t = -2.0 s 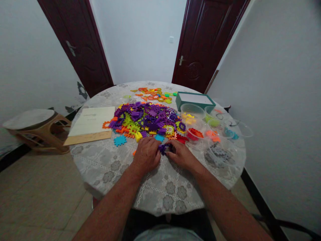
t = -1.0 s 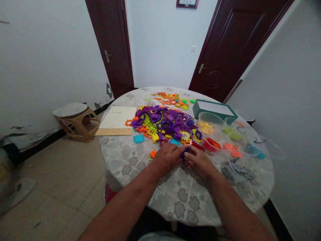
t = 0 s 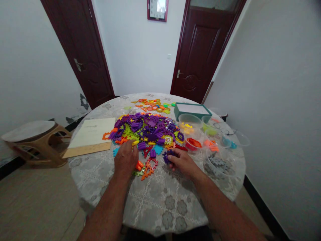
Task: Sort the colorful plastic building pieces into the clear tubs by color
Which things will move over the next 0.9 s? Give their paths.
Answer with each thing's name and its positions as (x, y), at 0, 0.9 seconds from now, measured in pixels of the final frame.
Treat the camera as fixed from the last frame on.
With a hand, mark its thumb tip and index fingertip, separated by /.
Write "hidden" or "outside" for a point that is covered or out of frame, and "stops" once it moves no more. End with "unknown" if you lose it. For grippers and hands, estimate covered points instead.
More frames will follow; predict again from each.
purple gear pieces: (170, 157) (192, 107)
yellow connector block: (135, 143) (149, 148)
left hand: (135, 146)/(136, 142) (148, 150)/(150, 145)
right hand: (166, 157)/(167, 157) (187, 106)/(190, 104)

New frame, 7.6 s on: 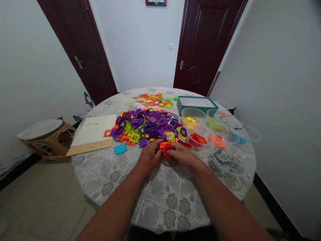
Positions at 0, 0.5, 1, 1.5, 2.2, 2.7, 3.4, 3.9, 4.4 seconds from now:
orange connector block: (163, 145) (163, 146) (166, 144) (165, 144) (163, 145) (195, 133) hidden hidden hidden
orange toothed frame piece: (169, 147) (168, 148) hidden hidden (165, 149) (194, 138) hidden hidden hidden
red toothed frame piece: (167, 152) (165, 152) (165, 149) (166, 146) (162, 147) (162, 144) (169, 151) (191, 136) (201, 131)
left hand: (161, 151)/(164, 141) (164, 150)/(165, 141) (164, 150)/(166, 140) (165, 147)/(167, 144) (162, 144)/(162, 141) (162, 143)/(160, 139) (167, 150)/(166, 146) (159, 142)/(159, 145) (151, 140)/(153, 139)
right hand: (166, 153)/(166, 152) (165, 153)/(163, 149) (164, 149)/(163, 145) (165, 149)/(166, 148) (164, 147)/(164, 145) (197, 136)/(195, 133) (193, 141)/(189, 137) (192, 136)/(190, 130) (204, 130)/(202, 125)

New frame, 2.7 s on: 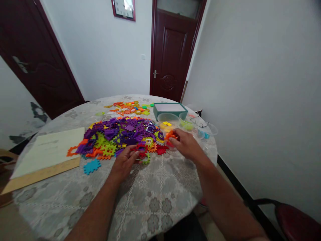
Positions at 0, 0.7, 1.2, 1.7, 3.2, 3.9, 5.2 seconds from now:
red toothed frame piece: (141, 151) (148, 157) (167, 139) (175, 134) hidden hidden hidden
orange toothed window square: hidden hidden hidden hidden hidden (143, 158) (136, 164)
left hand: (141, 150)/(139, 147) (146, 157)/(145, 153) (137, 150)/(138, 153) (129, 150)/(131, 148) (135, 155)/(132, 150) (133, 156)/(132, 152) (129, 156)/(126, 143)
right hand: (171, 138)/(170, 136) (168, 143)/(165, 140) (167, 139)/(166, 134) (177, 133)/(176, 128) (156, 152)/(157, 146) (147, 160)/(143, 155) (156, 151)/(152, 147)

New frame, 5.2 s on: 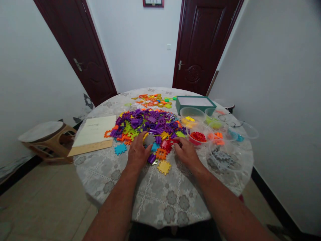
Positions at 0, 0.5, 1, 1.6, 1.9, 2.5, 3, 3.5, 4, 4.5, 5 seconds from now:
solid red toothed square: (167, 145) (166, 145) (168, 146) (164, 147) (160, 146) (151, 138) (158, 143) (150, 138) (152, 138) (163, 145) (195, 129)
red toothed piece: hidden hidden hidden (173, 152) (172, 152) (173, 155) (164, 147) (154, 140) (155, 141) (163, 148) (196, 131)
red toothed square: hidden hidden (167, 150) (167, 150) (167, 150) (167, 150) (167, 148) (166, 147) (167, 144) (167, 145) (197, 128)
left hand: (150, 144)/(148, 132) (162, 159)/(162, 148) (155, 156)/(159, 151) (162, 150)/(163, 139) (161, 149)/(162, 142) (153, 141)/(150, 134) (160, 149)/(160, 138) (152, 142)/(149, 132) (154, 142)/(150, 131) (162, 146)/(163, 138) (146, 136)/(147, 136)
right hand: (176, 144)/(172, 140) (171, 151)/(167, 142) (174, 149)/(172, 147) (168, 151)/(166, 152) (170, 151)/(166, 150) (176, 157)/(176, 156) (163, 154)/(164, 153) (169, 149)/(170, 147) (168, 145)/(168, 142) (166, 148)/(165, 142) (198, 130)/(197, 122)

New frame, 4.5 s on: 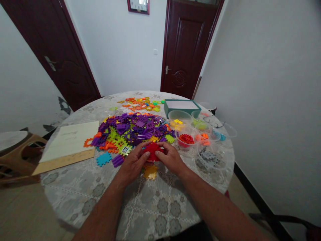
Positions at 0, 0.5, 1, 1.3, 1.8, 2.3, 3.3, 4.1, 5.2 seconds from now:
solid yellow toothed square: (150, 172) (150, 172) (150, 172) (150, 172) (150, 173) (155, 163) (157, 155) (155, 165) (155, 165)
orange toothed window square: (143, 163) (143, 163) (143, 163) (143, 163) (143, 163) (146, 162) (139, 155) (150, 157) (184, 124)
solid red toothed square: (152, 151) (184, 133) (186, 137) (187, 139) stops
red toothed piece: (152, 154) (184, 135) hidden hidden hidden hidden hidden hidden hidden
red toothed square: (156, 151) (185, 131) hidden hidden hidden hidden hidden hidden hidden
left hand: (151, 153)/(151, 143) (133, 143)/(135, 142) (132, 143)/(133, 142) (131, 144)/(131, 142) (136, 171)/(136, 162) (144, 168)/(142, 162) (134, 157)/(137, 159) (143, 164)/(146, 157) (143, 165)/(146, 160)
right hand: (156, 153)/(154, 147) (186, 133)/(185, 126) (176, 138)/(172, 136) (156, 159)/(151, 158) (151, 173)/(152, 166) (156, 166)/(153, 161) (159, 155)/(159, 159) (158, 152)/(153, 148) (172, 142)/(177, 126)

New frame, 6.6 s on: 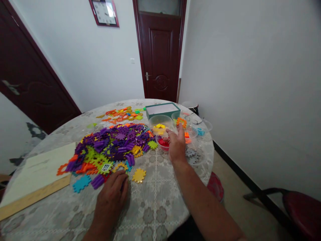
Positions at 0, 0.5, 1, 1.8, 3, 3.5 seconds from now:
solid yellow toothed square: (139, 175) (139, 175) (139, 175) (138, 177) (110, 162) (114, 163)
orange toothed window square: (181, 123) (184, 130) hidden hidden hidden hidden
yellow toothed frame piece: (120, 167) (120, 167) (120, 167) (122, 171) (104, 166) (108, 166)
left hand: (127, 181)/(128, 177) (122, 183)/(125, 179) (119, 190)/(118, 183) (122, 174)/(121, 172) (114, 167)/(110, 163) (116, 167)/(115, 163)
right hand: (169, 131)/(179, 124) (185, 129)/(185, 128) (166, 149)/(165, 145) (137, 175)/(135, 171) (141, 163)/(138, 157) (142, 157)/(141, 156)

